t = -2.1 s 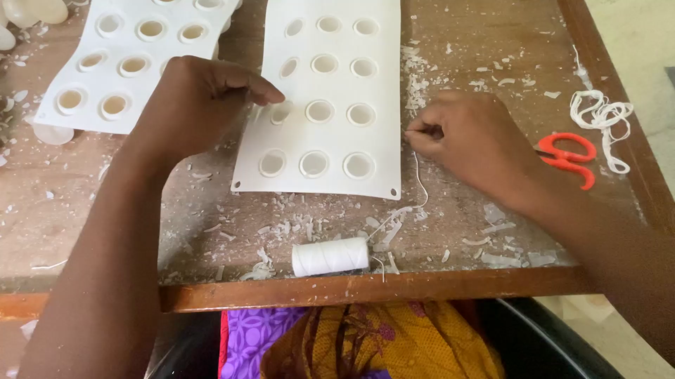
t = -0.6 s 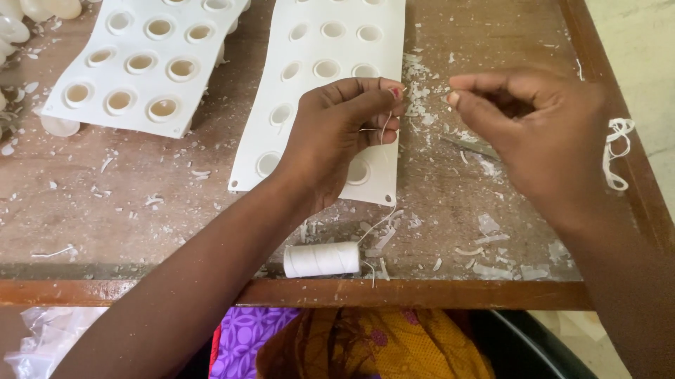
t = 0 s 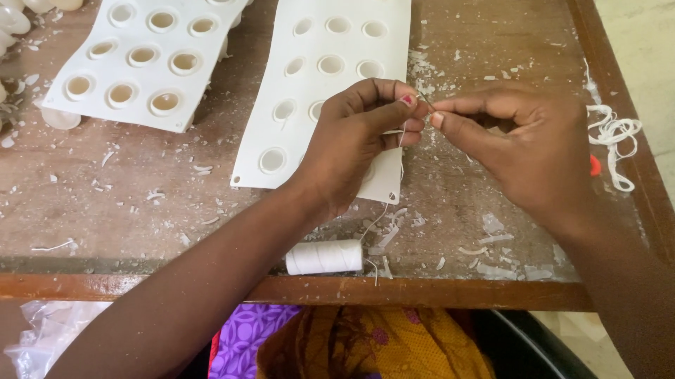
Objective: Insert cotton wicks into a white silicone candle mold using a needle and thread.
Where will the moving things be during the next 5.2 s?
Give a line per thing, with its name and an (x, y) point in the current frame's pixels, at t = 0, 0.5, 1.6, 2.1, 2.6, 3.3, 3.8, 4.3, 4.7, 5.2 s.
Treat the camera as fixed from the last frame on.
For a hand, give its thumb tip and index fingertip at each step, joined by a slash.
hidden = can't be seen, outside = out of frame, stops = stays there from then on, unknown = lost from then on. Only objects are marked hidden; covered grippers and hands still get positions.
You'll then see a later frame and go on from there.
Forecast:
long metal needle: (435, 109) (432, 113) (435, 112) (433, 113) (433, 114) (434, 113) (437, 117) (437, 118) (461, 125) (470, 94)
white cotton thread: (402, 142) (404, 144) (402, 142) (402, 143) (405, 149) (405, 152) (415, 157) (411, 157) (409, 157) (389, 146)
left hand: (409, 102)/(415, 101) (406, 104)/(413, 101) (409, 102)/(417, 101) (408, 105)/(415, 101) (407, 104)/(416, 101) (416, 111)/(420, 99) (411, 112)/(416, 104) (396, 102)/(401, 90) (413, 123)/(417, 85) (395, 94)/(399, 86)
right hand: (444, 116)/(444, 108) (446, 118)/(444, 110) (450, 110)/(451, 104) (448, 116)/(448, 110) (445, 117)/(447, 111) (446, 113)/(449, 108) (443, 122)/(444, 118) (442, 128)/(445, 119) (446, 125)/(454, 110) (458, 114)/(461, 104)

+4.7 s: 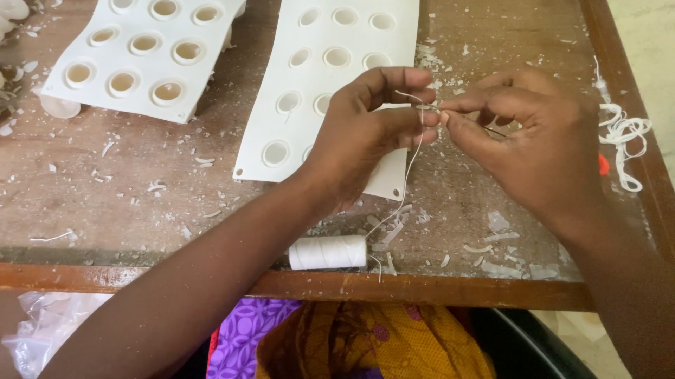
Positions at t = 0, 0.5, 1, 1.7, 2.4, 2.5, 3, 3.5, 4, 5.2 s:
white silicone candle mold: (333, 72) (333, 72) (333, 72) (333, 72) (333, 72) (333, 72) (346, 74) (342, 62) (341, 64) (353, 70)
long metal needle: (469, 120) (480, 88) (492, 51) (515, 39) (472, 53) (456, 64) (431, 97) (395, 143) stops
white cotton thread: (416, 153) (395, 141) (415, 151) (418, 165) (438, 186) (438, 193) (447, 203) (443, 214) stops
left hand: (420, 117)/(425, 79) (403, 87)/(406, 79) (430, 116)/(435, 107) (439, 135)/(439, 107) (316, 8)/outside (323, 54)/(309, 18) (343, 163)/(363, 103) (309, 62)/(319, 79) (305, 62)/(320, 76) (340, 85)/(344, 79)
right hand: (454, 120)/(462, 105) (468, 109)/(471, 98) (460, 100)/(446, 104) (477, 94)/(468, 86) (454, 125)/(446, 96) (448, 138)/(437, 111) (441, 151)/(437, 138) (413, 182)/(404, 174) (416, 181)/(407, 175) (419, 170)/(406, 165)

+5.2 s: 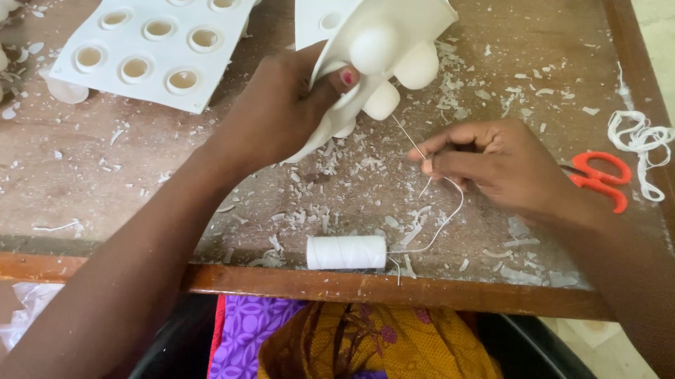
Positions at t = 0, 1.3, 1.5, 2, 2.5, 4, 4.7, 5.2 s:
white silicone candle mold: (369, 61) (434, 95) (432, 89) (447, 86) (434, 99) stops
long metal needle: (409, 138) (409, 78) (413, 82) (423, 64) (406, 65) (292, 115) stops
white cotton thread: (456, 211) (425, 223) (427, 221) (425, 228) (417, 219) (372, 226) (373, 225) (392, 210)
left hand: (356, 75)/(359, 70) (411, 172)/(444, 118) (410, 158)/(441, 109) (429, 190)/(436, 106) (411, 92)/(412, 96) (411, 208)/(404, 90) (397, 209)/(404, 88) (405, 204)/(409, 116)
right hand: (430, 165)/(417, 160) (455, 145)/(453, 135) (458, 136)/(455, 129) (464, 120)/(454, 113) (480, 98)/(457, 87) (457, 167)/(447, 160) (460, 156)/(456, 137) (463, 158)/(460, 143)

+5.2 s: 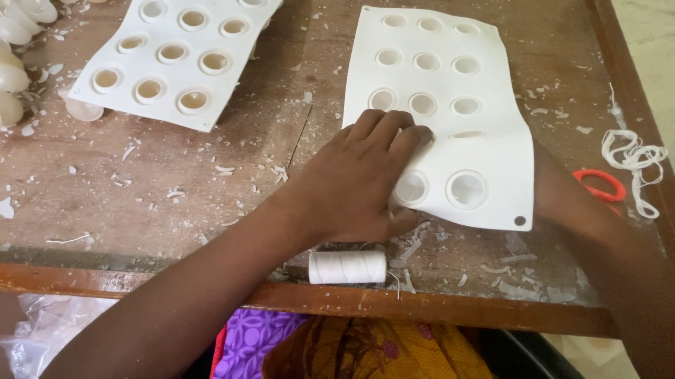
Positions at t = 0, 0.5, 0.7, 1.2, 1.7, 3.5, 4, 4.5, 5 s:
white silicone candle mold: (438, 114) (428, 80) (420, 65) (419, 66) (417, 63) (424, 70) (405, 121) (405, 121) (405, 112)
long metal needle: (299, 137) (299, 137) hidden hidden hidden hidden hidden (316, 113) hidden
white cotton thread: (398, 222) (419, 206) (424, 202) (375, 237) stops
orange-handled scissors: (596, 185) (596, 185) (596, 185) (555, 181) (562, 264) (436, 187) (595, 228) (581, 193) (578, 195)
left hand: (410, 215)/(413, 130) (416, 158)/(407, 109) (407, 108)/(382, 87) (411, 115)/(384, 87) (406, 107)/(381, 78) (380, 120)/(386, 60) (369, 121)/(361, 82) (292, 105)/(294, 114) (307, 84)/(290, 91)
right hand: (466, 170)/(462, 155) (439, 170)/(441, 177) (447, 173)/(447, 181) (570, 195)/(580, 169) (652, 271)/(567, 208) (448, 221)/(444, 174) (605, 274)/(597, 255) (573, 206)/(568, 190) (429, 236)/(429, 168)

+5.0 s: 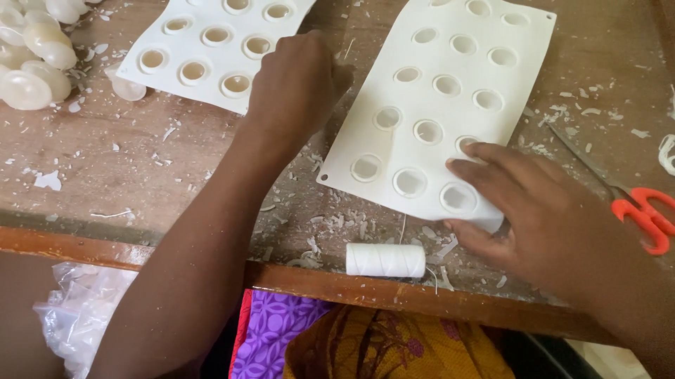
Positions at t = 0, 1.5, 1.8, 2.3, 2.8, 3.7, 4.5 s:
white silicone candle mold: (439, 107) (439, 72) (439, 57) (436, 55) (435, 56) (428, 60) (428, 60)
long metal needle: hidden (396, 140) (400, 126) (485, 121) (490, 115) (461, 163) (445, 132)
white cotton thread: (404, 227) (404, 227) (404, 227) (404, 227) (392, 188) (379, 177) (421, 199)
left hand: (337, 76)/(320, 82) (389, 144)/(393, 154) (413, 138)/(414, 136) (410, 141)/(384, 144) (390, 147)/(371, 138) (375, 135)/(371, 131) (411, 186)/(413, 180)
right hand: (455, 236)/(459, 166) (436, 183)/(444, 151) (461, 127)/(473, 104) (458, 127)/(474, 109) (462, 124)/(479, 109) (429, 181)/(437, 172) (458, 145)/(445, 145)

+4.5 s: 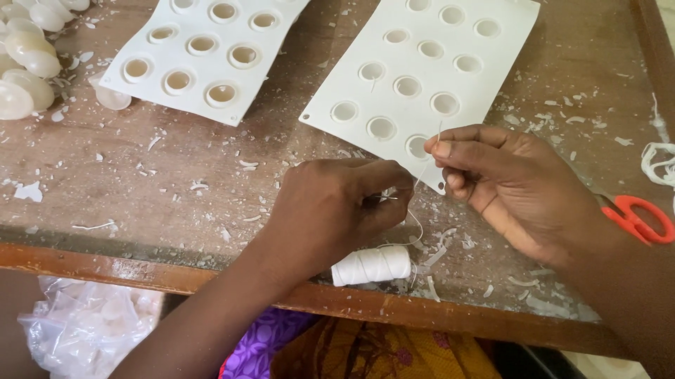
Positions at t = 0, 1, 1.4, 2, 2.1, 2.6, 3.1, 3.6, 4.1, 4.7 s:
long metal needle: (437, 142) (368, 160) (363, 151) (367, 131) (353, 118) (348, 119) (363, 123) (371, 129) (373, 131) (375, 134)
white cotton thread: (413, 211) (427, 205) (428, 209) (441, 203) (442, 204) (403, 181) (396, 180) (393, 185) stops
left hand: (404, 197)/(406, 190) (406, 173)/(401, 167) (398, 168)/(400, 172) (398, 155)/(392, 140) (375, 134)/(386, 123) (369, 122)/(381, 100) (374, 131)/(377, 114) (381, 134)/(387, 116) (382, 136)/(387, 118) (388, 141)/(391, 120)
right hand: (449, 155)/(437, 155) (431, 164)/(428, 157) (421, 171)/(422, 162) (432, 166)/(429, 157) (434, 164)/(431, 155) (416, 186)/(420, 178) (412, 187)/(420, 184) (406, 192)/(418, 188) (400, 197)/(413, 191) (398, 198)/(410, 191)

